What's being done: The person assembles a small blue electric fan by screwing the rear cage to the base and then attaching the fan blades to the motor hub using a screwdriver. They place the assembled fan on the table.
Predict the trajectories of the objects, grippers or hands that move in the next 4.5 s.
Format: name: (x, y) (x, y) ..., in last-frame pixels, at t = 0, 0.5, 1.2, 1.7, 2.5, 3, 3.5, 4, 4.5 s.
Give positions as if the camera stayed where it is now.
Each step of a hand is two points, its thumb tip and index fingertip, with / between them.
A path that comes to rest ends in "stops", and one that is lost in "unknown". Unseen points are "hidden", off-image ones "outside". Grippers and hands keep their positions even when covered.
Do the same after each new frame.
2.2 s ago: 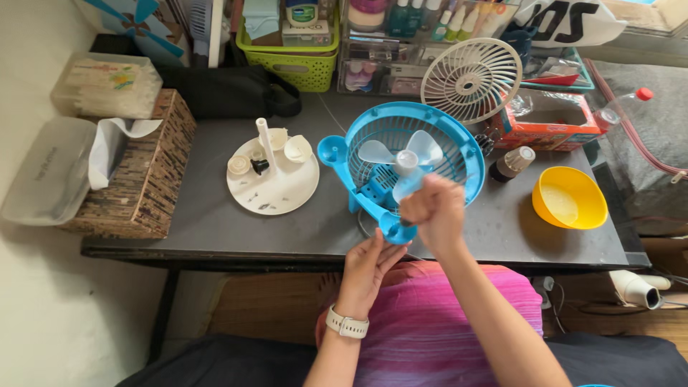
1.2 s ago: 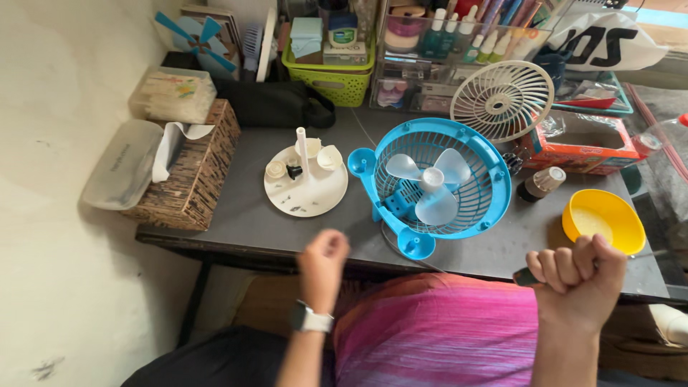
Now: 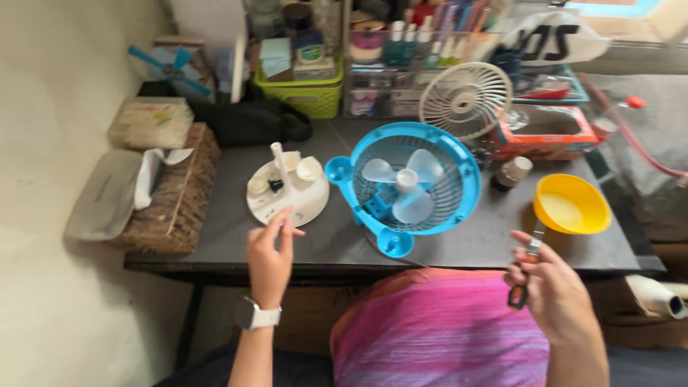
screwdriver with green and orange handle: (530, 261) (526, 261) (521, 252) outside (660, 375) (600, 326) (601, 322) (603, 323) (520, 295)
blue spoked front fan grille: hidden outside outside outside outside outside outside outside (432, 381)
left hand: (292, 226)/(290, 210) (386, 219)/(374, 228) (391, 246)/(385, 247) (445, 274)/(448, 264) (390, 305)/(440, 298) (357, 327)/(399, 311) (355, 327)/(398, 312) (355, 325)/(398, 311) (257, 300)/(301, 305)
right hand: (532, 262)/(514, 238) (508, 262)/(514, 272) (501, 258)/(517, 254) outside (605, 367)/(643, 386) (553, 323)/(586, 336) (550, 317)/(583, 329) (551, 318)/(584, 330) (476, 294)/(503, 303)

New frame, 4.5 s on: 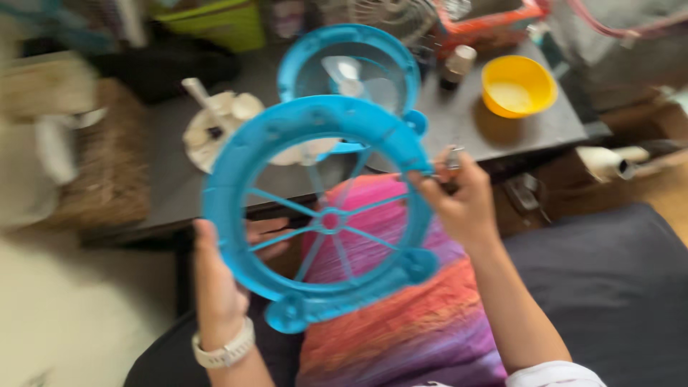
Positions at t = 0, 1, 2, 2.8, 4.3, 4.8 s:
screwdriver with green and orange handle: (453, 167) (253, 169) (451, 209) (530, 182) (431, 243) (421, 239)
blue spoked front fan grille: (329, 220) (100, 256) (259, 273) (382, 252) (348, 245) (344, 259)
left hand: (195, 223)/(249, 224) outside/(24, 343) (194, 290)/(258, 276) (335, 214)/(369, 193) (354, 261)/(361, 223) (351, 265)/(357, 225)
right hand: (414, 178)/(438, 179) (250, 151)/(226, 164) (443, 200)/(443, 202) (505, 188)/(515, 194) (437, 259)/(448, 239) (434, 253)/(444, 230)

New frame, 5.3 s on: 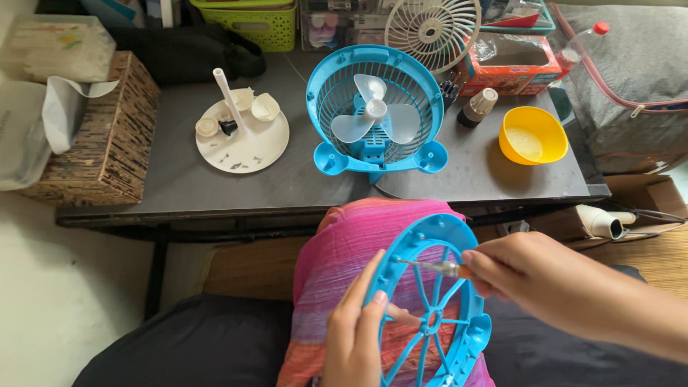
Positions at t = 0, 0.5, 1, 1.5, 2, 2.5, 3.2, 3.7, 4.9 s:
screwdriver with green and orange handle: (460, 271) (458, 283) (465, 279) (449, 277) (469, 276) (457, 269) (475, 291) (484, 337) (506, 330)
blue spoked front fan grille: (432, 319) (438, 321) (439, 318) (434, 318) (442, 319) (438, 313) (439, 316) (439, 316) (444, 306)
small silver screw: (396, 259) (405, 261) (404, 261) (397, 259) (408, 262) (401, 253) (414, 268) hidden hidden
left hand: (377, 297)/(380, 255) (385, 294)/(387, 252) (386, 301)/(386, 257) (380, 296)/(384, 254) (389, 299)/(389, 253) (381, 291)/(387, 250) (386, 317)/(388, 260) (404, 335)/(403, 272) (404, 341)/(406, 283)
right hand: (480, 281)/(476, 282) (510, 310)/(489, 276) (477, 277)/(496, 290) (492, 293)/(465, 265) (478, 285)/(477, 282) (480, 290)/(448, 254) (498, 310)/(491, 291) (499, 357)/(488, 353) (510, 350)/(516, 343)

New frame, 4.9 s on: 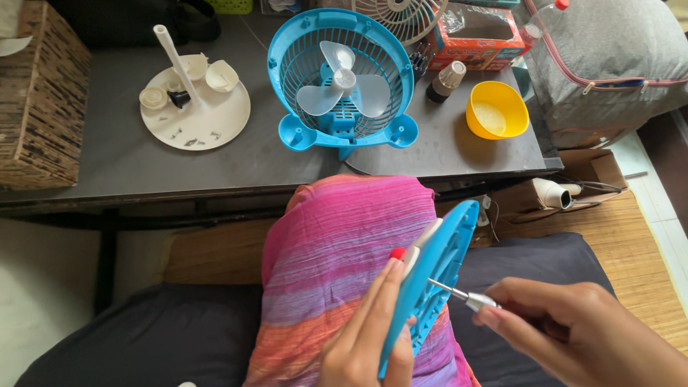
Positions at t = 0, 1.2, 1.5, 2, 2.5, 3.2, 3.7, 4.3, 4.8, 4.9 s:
screwdriver with green and orange handle: (486, 304) (443, 261) (473, 241) (426, 207) (425, 218) (428, 216) (492, 232) (445, 237) (442, 241) (444, 234)
blue spoked front fan grille: (432, 288) (394, 279) (396, 264) (391, 196) (381, 186) (391, 192) (457, 234) (442, 242) stops
small silver screw: hidden hidden hidden (354, 167) (354, 167) (363, 184) (428, 205) (403, 210) (396, 221) (398, 218)
left hand: (391, 326)/(392, 266) (325, 247)/(331, 226) (347, 218)/(351, 207) (343, 163)/(343, 152) (343, 159)/(344, 148) (352, 163)/(344, 147) (427, 203)/(421, 183) (394, 218)/(392, 198) (390, 221)/(387, 200) (388, 221)/(386, 200)
right hand: (491, 324)/(495, 316) (455, 276)/(440, 258) (482, 234)/(496, 221) (455, 205)/(448, 187) (453, 223)/(447, 210) (443, 223)/(436, 203) (499, 238)/(497, 250) (467, 244)/(450, 218) (448, 245)/(461, 264) (444, 244)/(453, 246)

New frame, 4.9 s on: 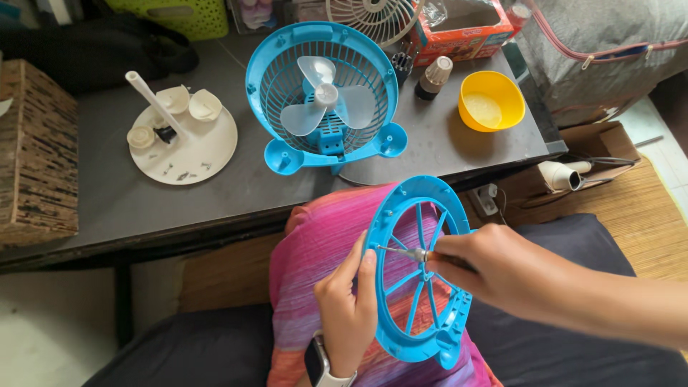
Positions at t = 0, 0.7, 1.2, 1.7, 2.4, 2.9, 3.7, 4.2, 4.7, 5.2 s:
screwdriver with green and orange handle: (430, 257) (429, 266) (429, 258) (420, 225) (376, 277) (413, 232) (433, 304) (442, 303) (434, 300) (426, 292)
blue spoked front fan grille: (425, 271) (425, 276) (427, 280) (415, 284) (410, 297) (396, 319) (398, 322) (400, 320) (403, 319) (407, 319)
small silver screw: (380, 246) (374, 248) (377, 256) (369, 252) hidden hidden (365, 280) (374, 280) (373, 282) (368, 282)
left hand: (368, 252)/(366, 228) (364, 256)/(361, 231) (366, 259)/(364, 235) (359, 259)/(357, 236) (352, 258)/(356, 237) (339, 269)/(344, 251) (354, 287)/(351, 259) (361, 291)/(355, 261) (363, 293)/(359, 262) (359, 283)/(356, 256)
right hand: (430, 269)/(442, 268) (437, 276)/(447, 277) (447, 238)/(420, 239) (391, 261)/(404, 248) (380, 278)/(378, 263) (422, 243)/(415, 257) (440, 320)/(436, 294) (451, 327)/(459, 303) (432, 313)/(434, 320) (446, 299)/(420, 264)

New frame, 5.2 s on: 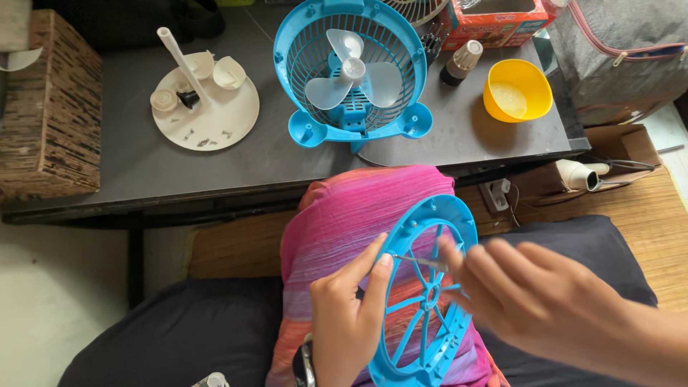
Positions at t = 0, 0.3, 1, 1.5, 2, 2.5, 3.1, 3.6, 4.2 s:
screwdriver with green and orange handle: (451, 269) (451, 273) (451, 277) (452, 257) (408, 239) (378, 275) (416, 153) (355, 153) (498, 149)
blue spoked front fan grille: (431, 295) (429, 292) (428, 291) (424, 293) (418, 298) (417, 299) (411, 299) (408, 294) (408, 294)
small silver screw: (393, 255) (390, 255) (389, 254) (382, 252) hidden hidden (375, 197) (312, 195) hidden
left hand: (384, 256)/(381, 230) (380, 260)/(377, 234) (381, 259)/(377, 231) (372, 250)/(371, 228) (369, 254)/(369, 232) (364, 252)/(368, 228) (349, 245)/(345, 231) (302, 210)/(297, 201) (233, 110)/(234, 114)
right hand: (471, 277)/(448, 241) (480, 292)/(462, 270) (458, 293)/(459, 284) (465, 248)/(464, 247) (384, 263)/(400, 248) (406, 286)/(385, 265) (386, 196)/(396, 188) (331, 198)/(345, 191) (461, 180)/(479, 185)

